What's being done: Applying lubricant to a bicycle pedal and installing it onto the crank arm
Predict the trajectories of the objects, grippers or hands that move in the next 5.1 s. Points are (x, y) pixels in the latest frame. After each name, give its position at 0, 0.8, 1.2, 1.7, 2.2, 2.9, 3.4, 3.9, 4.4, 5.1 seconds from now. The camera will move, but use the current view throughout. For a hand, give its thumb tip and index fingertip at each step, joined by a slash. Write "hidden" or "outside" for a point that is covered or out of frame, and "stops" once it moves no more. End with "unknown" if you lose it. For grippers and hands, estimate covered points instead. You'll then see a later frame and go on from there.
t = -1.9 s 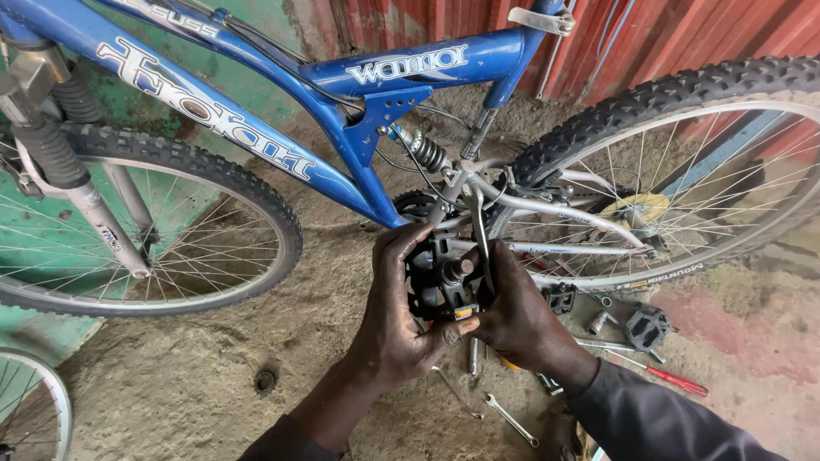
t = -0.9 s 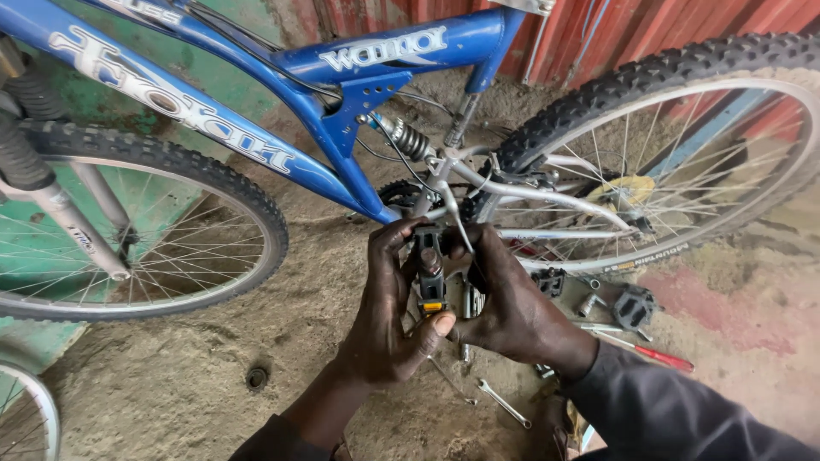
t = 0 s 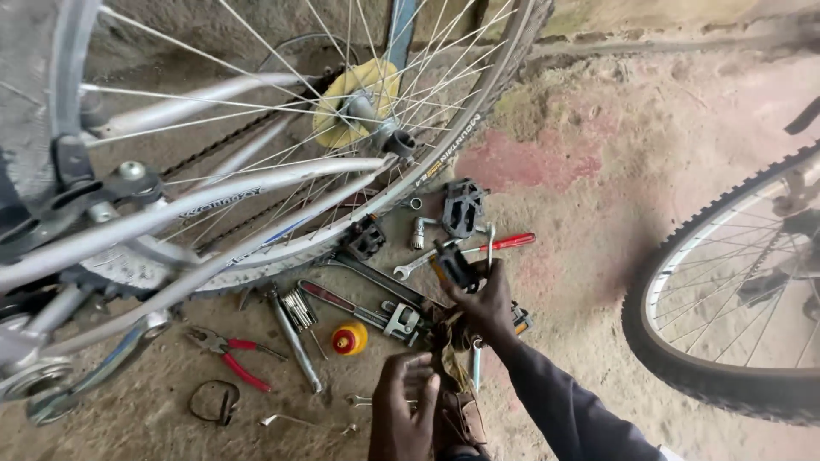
single black pedal: (454, 268) (504, 219) stops
silver open-ended wrench: (489, 248) (538, 256) (544, 283) (450, 288) outside hidden hidden hidden hidden hidden
pair of black pedals with orange reflectors: (515, 318) (515, 318) (497, 318) (368, 382) hidden hidden hidden hidden hidden hidden
piece of white string: hidden hidden hidden (382, 359) outside hidden hidden hidden hidden hidden
left hand: (431, 383)/(428, 363) (445, 381)/(447, 371) (454, 389)/(456, 379) (375, 413)/(350, 424) outside unknown
right hand: (447, 288)/(473, 275) (519, 260)/(531, 288) (499, 301)/(519, 317) (405, 347)/(436, 327) outside unknown

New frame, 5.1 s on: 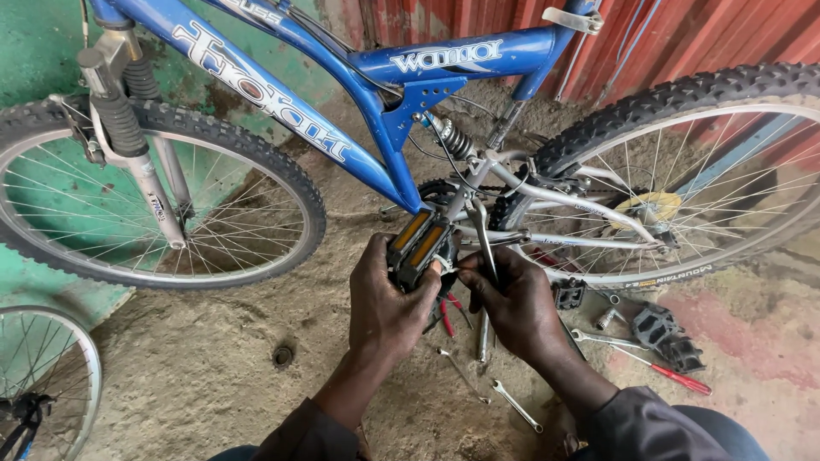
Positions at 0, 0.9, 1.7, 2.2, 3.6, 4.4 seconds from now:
silver open-ended wrench: (483, 238) (455, 264) (469, 255) (453, 256) (465, 244) (463, 251)
pair of black pedals with orange reflectors: (420, 256) (417, 266) (420, 259) (422, 258) (432, 263) (436, 271)
left hand: (432, 270)/(409, 251) (430, 262)/(414, 264) (434, 260)/(413, 259) (440, 270)/(414, 257) (450, 269)/(423, 269) (436, 274)/(429, 265)
right hand: (459, 275)/(461, 268) (454, 281)/(459, 274) (449, 275)/(470, 264) (453, 292)/(458, 280) (462, 280)/(468, 276) (459, 273)/(475, 266)

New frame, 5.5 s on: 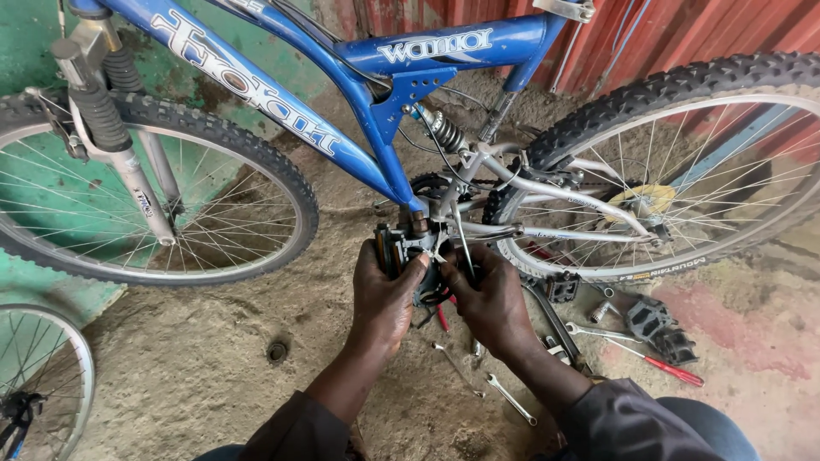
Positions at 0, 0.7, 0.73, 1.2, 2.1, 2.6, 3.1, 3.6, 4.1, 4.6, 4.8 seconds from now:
silver open-ended wrench: (463, 243) (455, 241) (455, 240) (454, 237) (442, 248) (460, 243) (451, 245) (443, 249) (512, 221) (456, 241) (444, 247)
left hand: (432, 250)/(408, 248) (433, 260)/(408, 252) (434, 259)/(409, 251) (436, 260)/(412, 256) (433, 258)/(408, 256) (438, 262)/(409, 255) (428, 270)/(401, 256) (428, 271)/(399, 249) (426, 256)/(400, 245) (420, 265)/(392, 245) (426, 270)/(395, 246)
right hand: (439, 264)/(441, 263) (441, 267)/(452, 272) (440, 268)/(450, 273) (443, 271)/(452, 267) (442, 272)/(448, 262) (445, 272)/(447, 267) (438, 276)/(445, 264) (446, 277)/(446, 265) (474, 241)/(474, 244) (442, 264)/(459, 246) (444, 265)/(452, 249)

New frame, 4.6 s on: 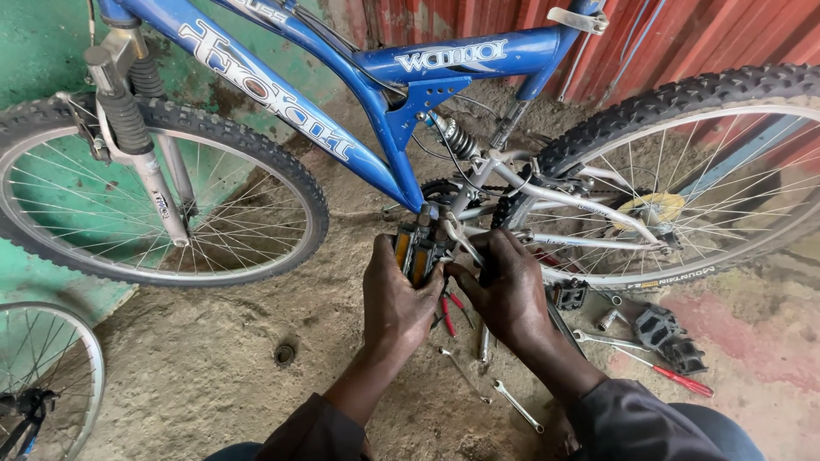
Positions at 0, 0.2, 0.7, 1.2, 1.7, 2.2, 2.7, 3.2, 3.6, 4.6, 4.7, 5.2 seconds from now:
silver open-ended wrench: (468, 246) (455, 251) (460, 247) (470, 245) (486, 259) (468, 256) (616, 214) (466, 254) (473, 253) (490, 249) (494, 248) (473, 249)
pair of black pedals with orange reflectors: (419, 256) (420, 258) (421, 257) (423, 267) (424, 253) (425, 261) (409, 264) (444, 274) (449, 273) (440, 273) (439, 274) (416, 265)
piece of white string: hidden hidden hidden (452, 260) (440, 254) (429, 248) (417, 316) (403, 389) stops
left hand: (432, 269)/(405, 249) (438, 274)/(408, 251) (436, 273)/(408, 243) (437, 255)/(417, 259) (441, 269)/(416, 252) (439, 260)/(416, 250) (410, 255)/(392, 254) (434, 244)/(429, 260) (424, 252)/(426, 275) (449, 288)/(437, 250) (452, 290)/(431, 240) (369, 230)/(408, 230)
right hand: (453, 268)/(470, 251) (455, 270)/(464, 254) (457, 271)/(461, 269) (457, 270)/(459, 267) (444, 282)/(448, 286) (440, 269)/(457, 264) (562, 210)/(560, 217) (441, 301)/(472, 254) (448, 280)/(449, 261) (466, 274)/(470, 254) (455, 282)/(475, 255) (438, 282)/(453, 253)

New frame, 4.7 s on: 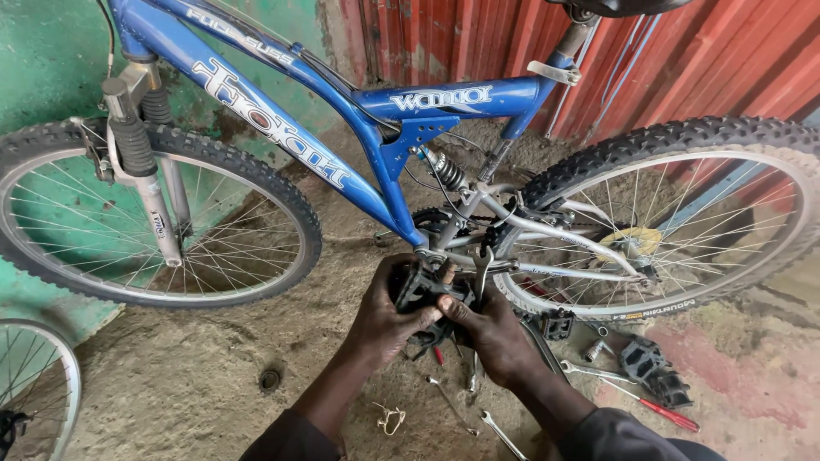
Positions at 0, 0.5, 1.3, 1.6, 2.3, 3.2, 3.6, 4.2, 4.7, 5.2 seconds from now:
silver open-ended wrench: (482, 274) (462, 274) (482, 260) (457, 284) (466, 264) (441, 300) (450, 277) (465, 377) (473, 424) (473, 424)
pair of black pedals with orange reflectors: (429, 297) (407, 288) (432, 278) (417, 287) (421, 281) (403, 289) (394, 283) (403, 299) (398, 309) (390, 342)
yellow oil bottle with red cap: (511, 374) (511, 374) (511, 374) (511, 374) (511, 374) (511, 374) (511, 374) (511, 374) (488, 340) (432, 294)
left hand: (441, 313)/(422, 264) (364, 253)/(401, 254) (412, 245)/(418, 246) (390, 228)/(395, 266) (396, 237)/(398, 262) (372, 237)/(368, 276) (354, 244)/(373, 268) (367, 273)/(380, 295) (396, 263)/(398, 288) (408, 315)/(404, 289)
right hand: (444, 305)/(464, 280) (428, 304)/(443, 277) (461, 270)/(463, 292) (452, 287)/(460, 280) (449, 271)/(450, 289) (433, 296)/(433, 279) (431, 279)/(438, 284) (482, 390)/(493, 391) (475, 356)/(498, 345) (455, 322)/(456, 265)

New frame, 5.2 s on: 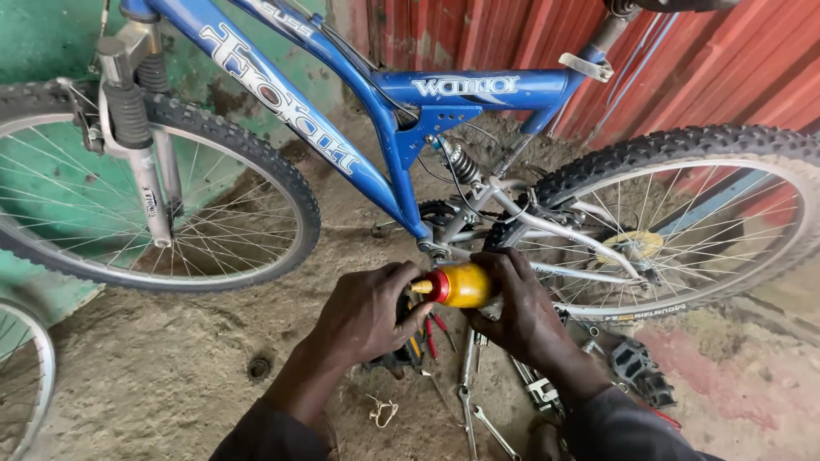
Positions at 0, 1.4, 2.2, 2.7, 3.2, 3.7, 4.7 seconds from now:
pair of black pedals with orange reflectors: (404, 333) (400, 295) (423, 304) stops
yellow oil bottle with red cap: (461, 286) (544, 200) (513, 228) (510, 228) (506, 229) (504, 225) (511, 221)
left hand: (424, 306)/(420, 279) (354, 252)/(379, 275) (386, 261)/(402, 287) (391, 258)/(409, 286) (390, 258)/(409, 286) (395, 250)/(395, 275) (397, 250)/(415, 273)
right hand: (468, 314)/(473, 256) (584, 192)/(544, 178) (485, 244)/(513, 182) (485, 240)/(512, 182) (483, 242)/(510, 182) (486, 236)/(507, 182) (497, 226)/(512, 181)

